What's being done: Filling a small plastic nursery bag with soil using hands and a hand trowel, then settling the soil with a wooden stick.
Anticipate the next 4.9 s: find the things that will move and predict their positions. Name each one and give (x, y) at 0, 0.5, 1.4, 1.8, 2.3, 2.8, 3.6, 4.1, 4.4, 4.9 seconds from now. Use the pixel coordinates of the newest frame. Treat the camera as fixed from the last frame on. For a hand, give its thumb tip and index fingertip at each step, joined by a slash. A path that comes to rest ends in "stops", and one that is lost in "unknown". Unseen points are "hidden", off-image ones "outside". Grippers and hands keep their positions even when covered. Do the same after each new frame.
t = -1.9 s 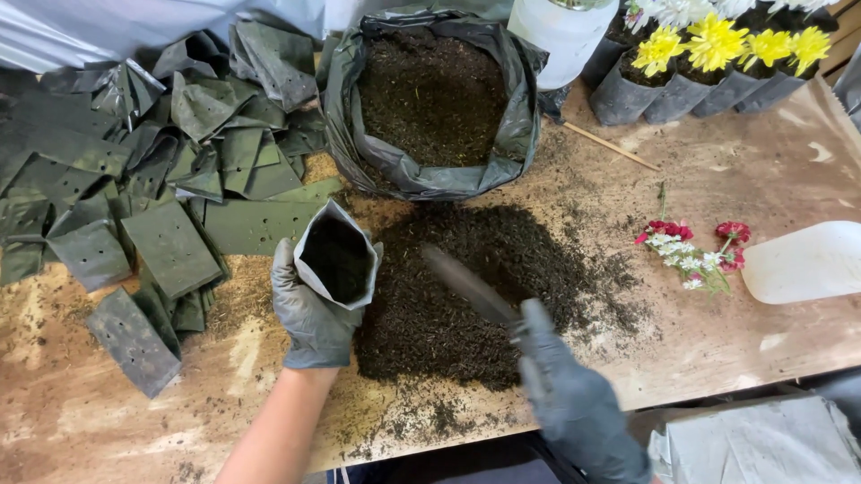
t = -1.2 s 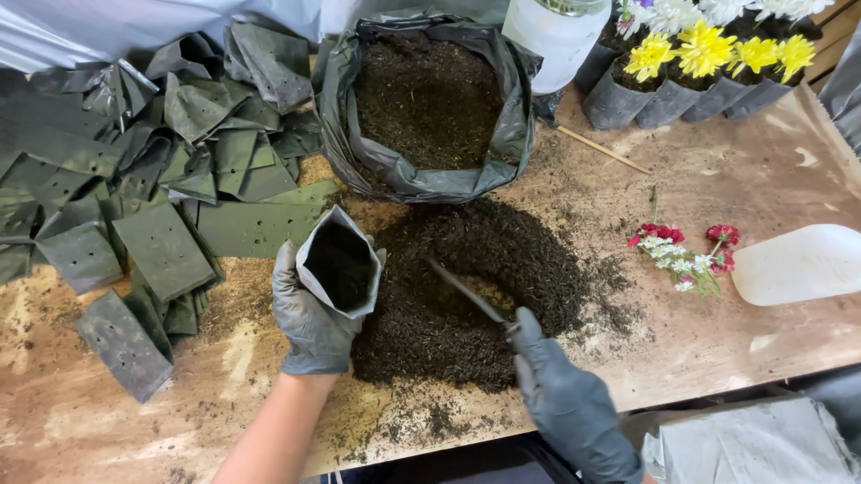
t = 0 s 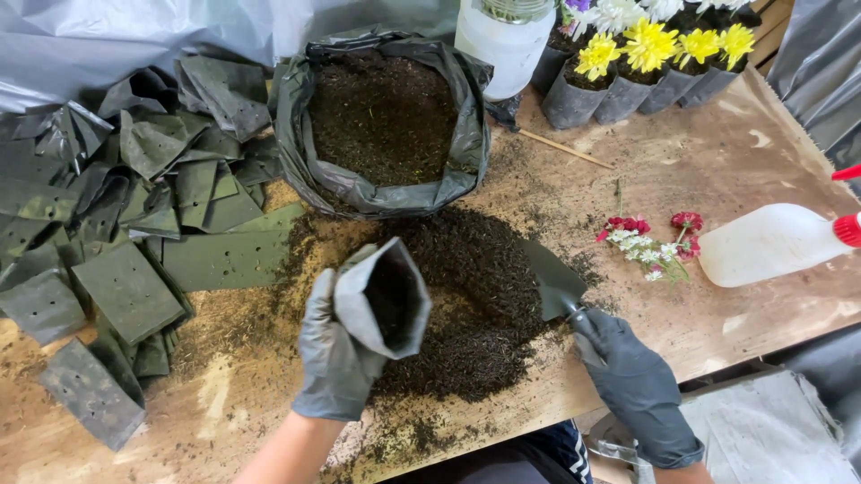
small open plastic nursery bag: (382, 300) (425, 292) (425, 297) (414, 291) (418, 292) (415, 292) (416, 292) (412, 271) (411, 286) (436, 288)
metal hand trowel: (565, 298) (588, 311) (520, 303) (493, 292) (555, 249) (557, 280) (532, 308) (564, 256) (581, 257) (581, 257)
left hand: (327, 270)/(362, 253) (373, 266)/(404, 255) (369, 274)/(403, 259) (359, 273)/(401, 258) (362, 267)/(393, 264) (353, 272)/(391, 258) (359, 273)/(394, 258) (360, 282)/(387, 255) (362, 285)/(383, 249) (384, 273)/(401, 247)
right hand: (579, 338)/(591, 313) (617, 339)/(615, 318) (563, 311)/(543, 292) (577, 306)/(559, 286) (573, 287)/(582, 261) (598, 303)/(586, 280) (591, 298)/(579, 263) (562, 279)/(578, 251) (450, 315)/(432, 294) (463, 272)/(454, 247)

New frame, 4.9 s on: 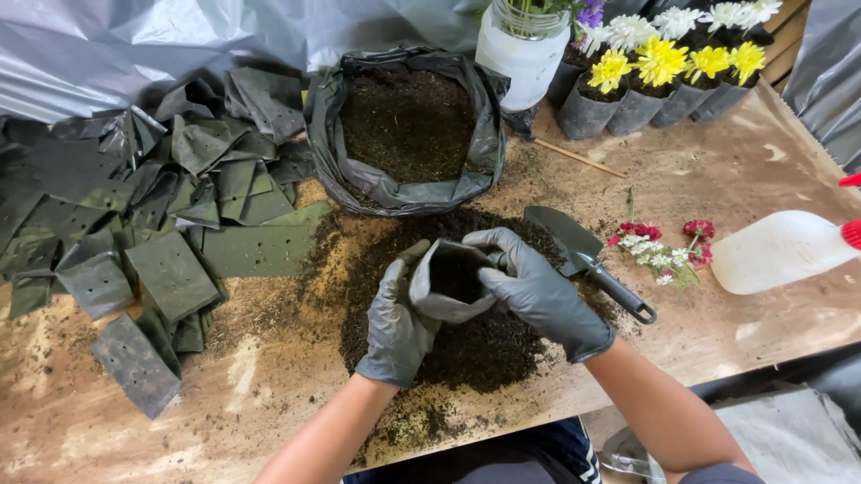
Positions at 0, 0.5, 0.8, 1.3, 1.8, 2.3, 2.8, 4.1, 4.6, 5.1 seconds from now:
thin wooden stick: (580, 159) (580, 159) (580, 159) (585, 160) (620, 159) (492, 266) (458, 260) (476, 271) (473, 282) (492, 268)
left hand: (405, 264)/(421, 241) (447, 322)/(449, 296) (454, 316)/(442, 294) (425, 295)/(440, 288) (429, 298)/(448, 283) (438, 305)/(433, 266) (433, 319)/(448, 300) (451, 305)/(451, 296) (444, 287)/(447, 278) (442, 296)/(452, 289)
right hand: (478, 266)/(470, 243) (473, 317)/(480, 275) (519, 282)/(506, 247) (619, 174)/(622, 168) (641, 146)/(630, 147) (489, 239)/(485, 255) (460, 242)/(449, 252) (472, 251)/(472, 265) (468, 263)/(472, 291) (492, 254)/(494, 264)

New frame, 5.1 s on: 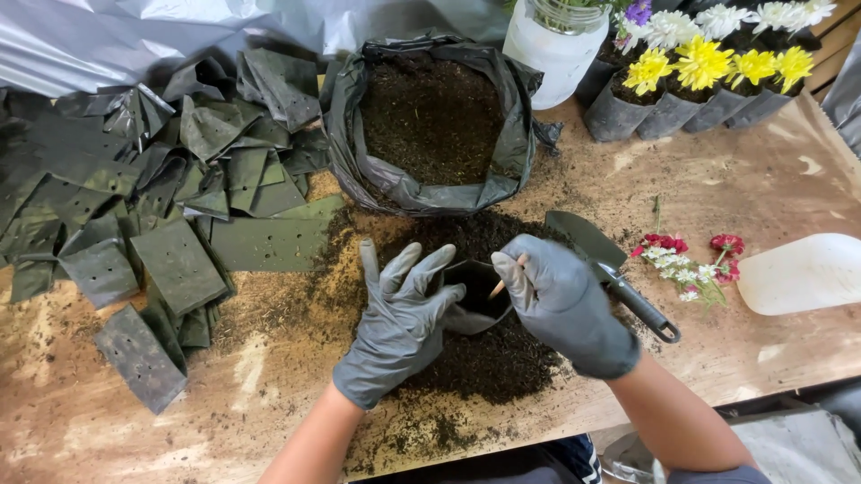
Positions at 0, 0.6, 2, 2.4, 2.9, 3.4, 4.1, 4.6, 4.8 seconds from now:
thin wooden stick: (506, 277) (495, 248) (497, 266) (495, 269) (525, 287) (533, 264) (494, 275) (523, 263) (537, 273)
left hand: (451, 300)/(462, 294) (443, 308)/(450, 300) (450, 306)/(454, 269) (456, 305)/(464, 269) (463, 316)/(474, 276) (454, 315)/(462, 266) (448, 313)/(356, 259) (449, 314)/(449, 266) (451, 316)/(450, 265)
right hand: (507, 263)/(508, 272) (501, 224)/(497, 241) (504, 251)/(514, 276) (490, 248)/(497, 267) (520, 262)/(513, 282) (523, 248)/(517, 264) (498, 274)/(496, 290) (542, 243)/(530, 263) (555, 255)/(541, 282)

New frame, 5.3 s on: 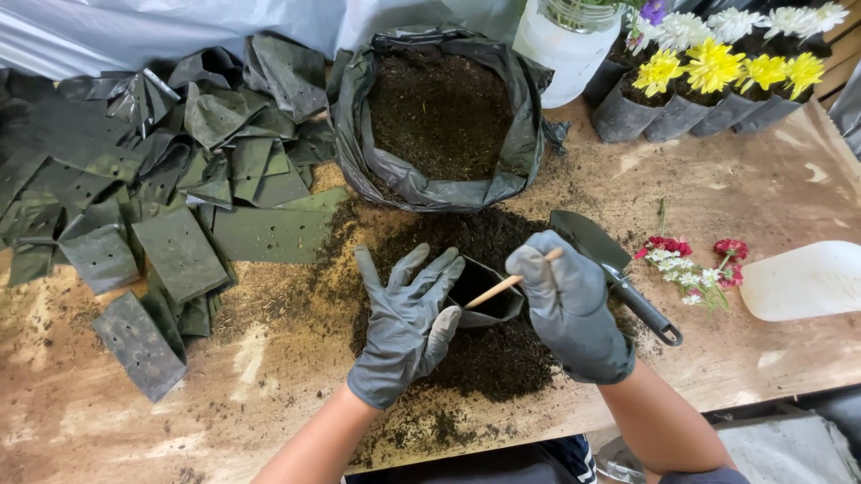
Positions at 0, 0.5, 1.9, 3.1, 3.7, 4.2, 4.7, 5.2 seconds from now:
metal hand trowel: (612, 270) (612, 270) (612, 270) (612, 270) (629, 273) (597, 290) (573, 298) (613, 251)
thin wooden stick: (513, 280) (540, 277) (515, 281) (613, 226) stops
left hand: (454, 317)/(461, 280) (452, 320)/(455, 306) (447, 323)/(460, 268) (456, 324)/(466, 311) (478, 325)/(473, 318) (460, 315)/(463, 291) (457, 311)/(466, 262) (457, 314)/(473, 269)
right hand: (526, 275)/(509, 269) (547, 276)/(549, 256) (519, 261)/(513, 284) (638, 300)/(650, 277) (638, 305)/(644, 297) (616, 318)/(606, 310) (611, 306)/(602, 288) (644, 277)/(644, 268)

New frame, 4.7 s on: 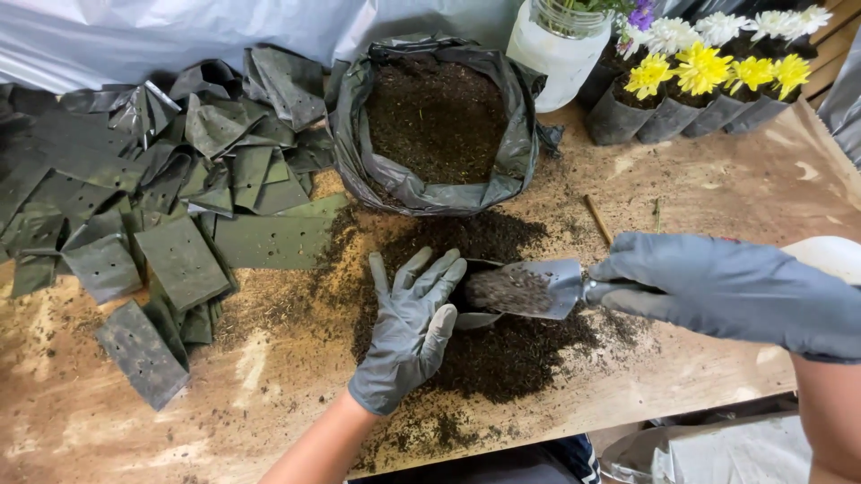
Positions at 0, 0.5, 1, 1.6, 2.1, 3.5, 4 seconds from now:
metal hand trowel: (568, 289) (609, 247) (559, 268) (593, 284) (571, 260) (570, 249) (570, 249)
thin wooden stick: (600, 225) (600, 225) (600, 225) (600, 225) (600, 225) (503, 256) (482, 258)
left hand: (456, 310)/(464, 261) (456, 312)/(471, 268) (452, 314)/(464, 264) (449, 312)/(463, 262) (486, 329)/(477, 311) (444, 310)/(455, 305) (445, 297)/(449, 258)
right hand: (608, 302)/(598, 285) (640, 274)/(639, 265) (580, 285)/(572, 280) (630, 295)/(614, 280) (590, 285)/(584, 275) (501, 252)/(487, 263) (476, 256)/(469, 258)

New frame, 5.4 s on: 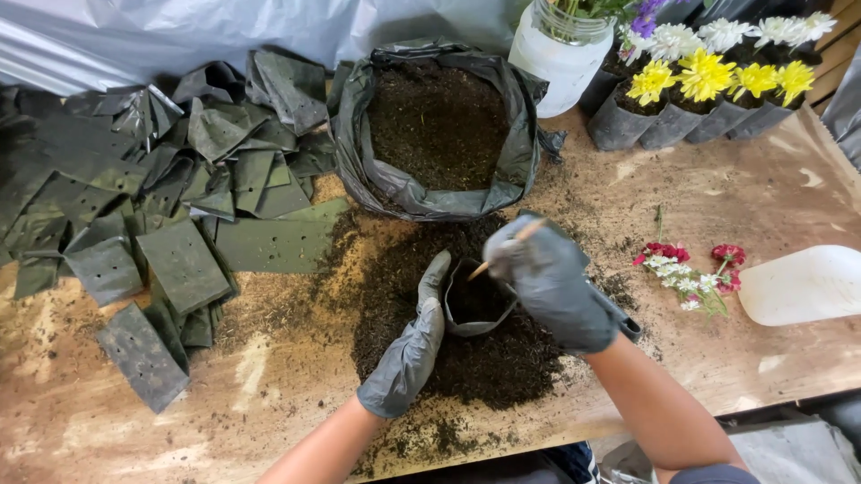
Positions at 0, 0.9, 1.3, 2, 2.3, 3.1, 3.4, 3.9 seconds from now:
thin wooden stick: (506, 250) (532, 271) (525, 264) (507, 275) (516, 258) (519, 265) (486, 275) (520, 281)
left hand: (416, 299)/(438, 262) (429, 302)/(447, 268) (441, 308)/(450, 269) stops
right hand: (505, 239)/(494, 254) (525, 266)/(510, 276) (528, 260)/(515, 274) (510, 275)/(498, 284) (515, 249)/(501, 261) (510, 261)/(498, 274) (489, 281)/(477, 292) (515, 280)/(505, 301)

